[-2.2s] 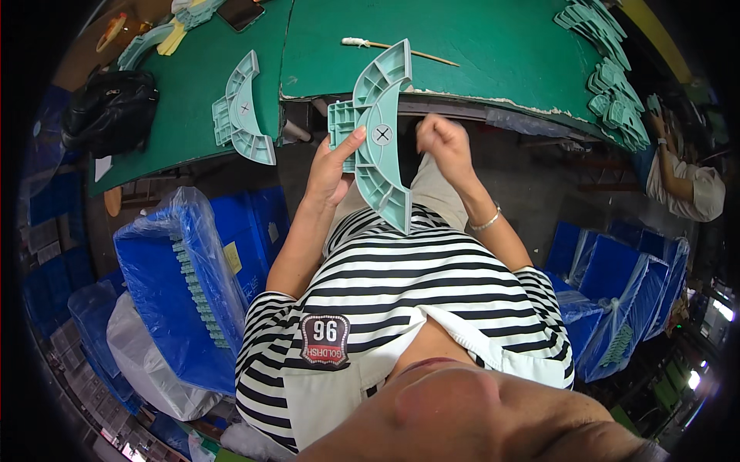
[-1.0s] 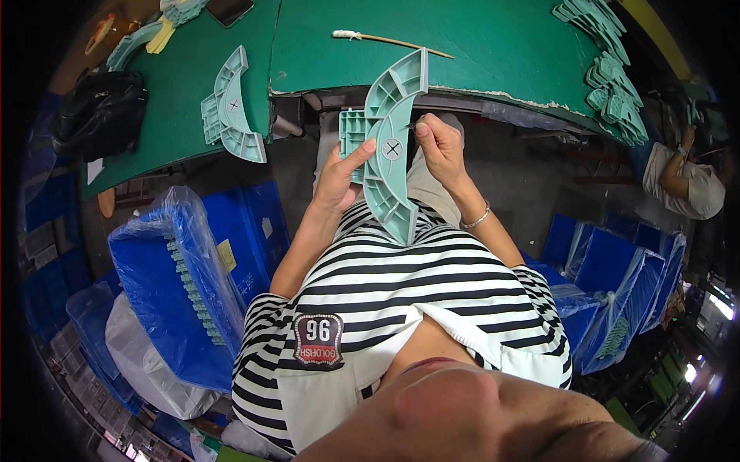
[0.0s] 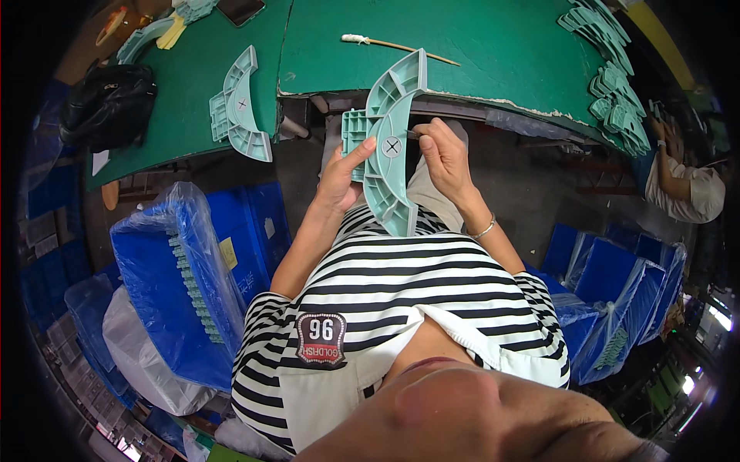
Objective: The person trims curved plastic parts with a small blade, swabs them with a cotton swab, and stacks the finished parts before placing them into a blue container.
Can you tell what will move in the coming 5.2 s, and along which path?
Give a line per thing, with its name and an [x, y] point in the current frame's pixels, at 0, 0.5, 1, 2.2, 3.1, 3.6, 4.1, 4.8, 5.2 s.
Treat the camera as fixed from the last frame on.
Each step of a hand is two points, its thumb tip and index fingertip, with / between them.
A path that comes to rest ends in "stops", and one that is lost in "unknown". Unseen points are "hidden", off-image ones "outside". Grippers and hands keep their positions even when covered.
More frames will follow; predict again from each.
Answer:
curved mint plastic part: [386, 146] [387, 148] [387, 149] [369, 108] [373, 111] [359, 115] [380, 121] [400, 130] [369, 105]
small dark blade: [414, 133] [413, 134] [428, 116] [387, 134] [388, 133] [453, 144] [472, 113] [431, 114] [496, 118]
left hand: [371, 141]/[377, 132] [371, 144]/[378, 137] [372, 147]/[379, 139] [360, 120]/[350, 113] [365, 125]/[355, 117] [345, 118]/[341, 105] [364, 119]/[362, 106] [359, 108]/[381, 106] [313, 94]/[342, 87]
right hand: [419, 137]/[417, 134] [417, 137]/[418, 134] [431, 121]/[433, 116] [391, 146]/[398, 164] [391, 145]/[394, 160] [454, 116]/[442, 130] [443, 121]/[451, 111] [414, 119]/[404, 124] [479, 120]/[481, 127]

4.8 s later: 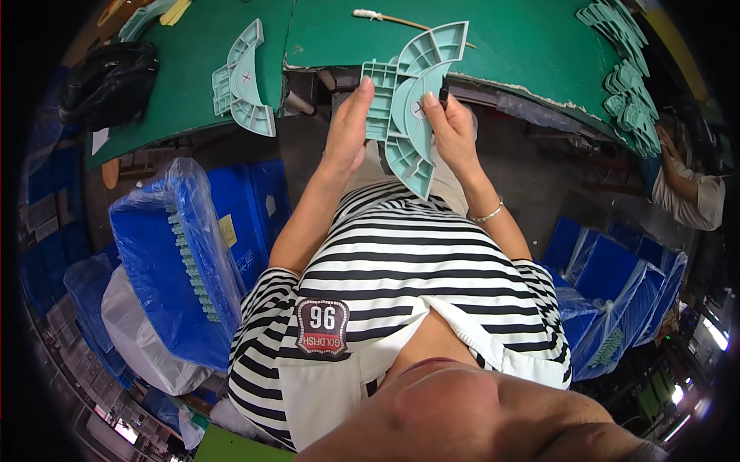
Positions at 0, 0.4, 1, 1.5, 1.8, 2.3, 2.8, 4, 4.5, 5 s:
curved mint plastic part: [410, 109] [380, 81] [244, 61] [261, 46] [265, 51] [279, 37] [266, 73] [300, 28] outside outside
long cotton swab: [410, 24] [410, 24] [397, 19] [356, 78] [360, 78] [375, 92] [358, 87] [453, 34] stops
small dark blade: [444, 95] [509, 104] [426, 38] [397, 128] [385, 108] [390, 125] [421, 113] hidden [479, 52] [469, 59]
left hand: [370, 84]/[392, 83] [322, 68]/[353, 63] [232, 73]/[229, 64] [254, 66]/[248, 57] [255, 70]/[246, 62] [264, 52]/[256, 45] [306, 83]/[300, 91] [237, 39]/[276, 28] outside outside
right hand: [426, 98]/[415, 103] [492, 104]/[493, 112] [423, 45]/[428, 39] [407, 121]/[376, 88] [405, 114]/[377, 86] [412, 122]/[388, 98] [415, 112]/[406, 95] [480, 51]/[481, 45] [474, 54]/[478, 47] [469, 64]/[473, 55]

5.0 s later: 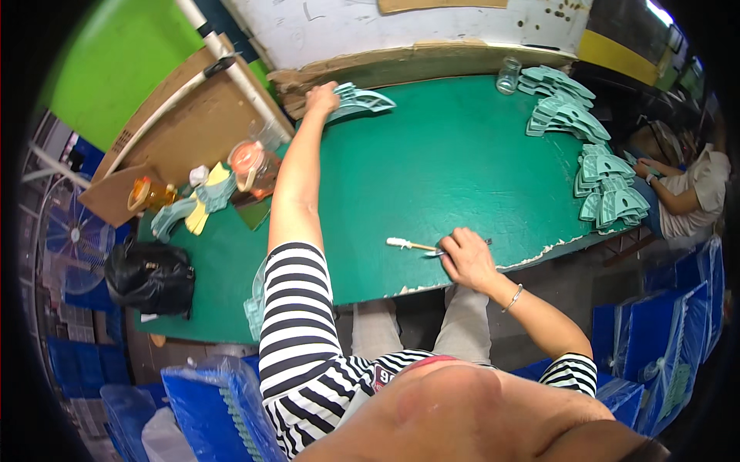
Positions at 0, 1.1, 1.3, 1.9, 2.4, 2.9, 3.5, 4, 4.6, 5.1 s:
curved mint plastic part: [356, 102] [324, 119] [324, 119] [324, 119] hidden hidden hidden hidden hidden hidden
curved mint plastic part: [254, 303] [254, 303] [270, 313] [262, 346] [272, 374] [293, 360] [263, 352] [277, 355] [275, 352] [333, 359]
long cotton swab: [419, 246] [409, 254] [412, 256] [409, 257] [330, 413] [337, 385] [324, 419] [324, 401] [408, 253] [396, 325]
small dark blade: [445, 252] [453, 240] [455, 238] [453, 239] [390, 361] [393, 358] [397, 353] [376, 344] [443, 233] [419, 289]
left hand: [336, 98]/[337, 88] [263, 290]/[232, 299] [269, 292]/[247, 297] [254, 305]/[250, 289] [267, 320]/[252, 303] [297, 315]/[273, 304] [248, 314]/[249, 293] [269, 313]/[262, 296] [264, 311]/[263, 295] [323, 322]/[329, 308]
right hand: [447, 256]/[447, 247] [449, 240]/[452, 233] [452, 239]/[455, 232] [453, 237]/[454, 232] [408, 364]/[385, 355] [392, 346]/[377, 342] [396, 364]/[387, 355] [373, 355]/[365, 346] [441, 238]/[448, 229] [423, 292]/[417, 286]

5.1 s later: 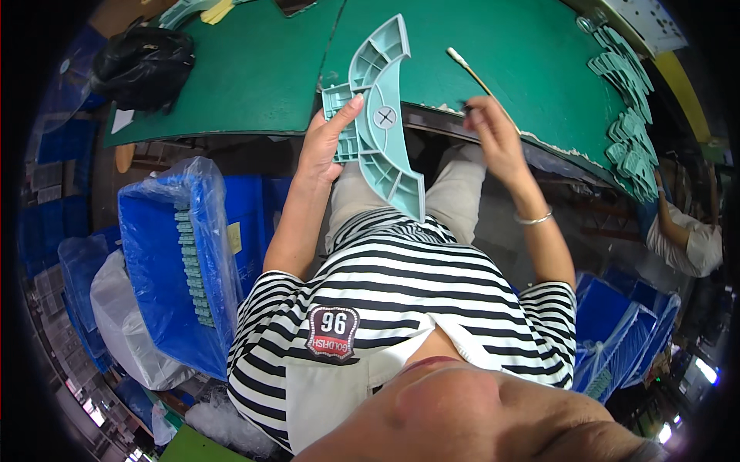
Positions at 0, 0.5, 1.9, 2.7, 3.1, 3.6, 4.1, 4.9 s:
curved mint plastic part: [377, 119] [408, 153] [395, 110] [398, 163] [403, 165] [408, 170] [407, 169] [400, 167]
small dark blade: [468, 109] [432, 169] [434, 142] [518, 176] [449, 225] [435, 229] [426, 230] [421, 228]
left hand: [357, 98]/[363, 93] [396, 132]/[401, 126] [342, 80]/[365, 72] [368, 122]/[395, 130] [373, 125]/[400, 133] [382, 135]/[406, 134] [385, 136]/[406, 136] [370, 135]/[393, 134]
right hand: [473, 112]/[467, 106] [437, 166]/[438, 173] [439, 151]/[431, 162] [498, 167]/[477, 155] [424, 208]/[425, 190] [415, 221]/[417, 211] [405, 217]/[411, 209] [402, 215]/[402, 205]

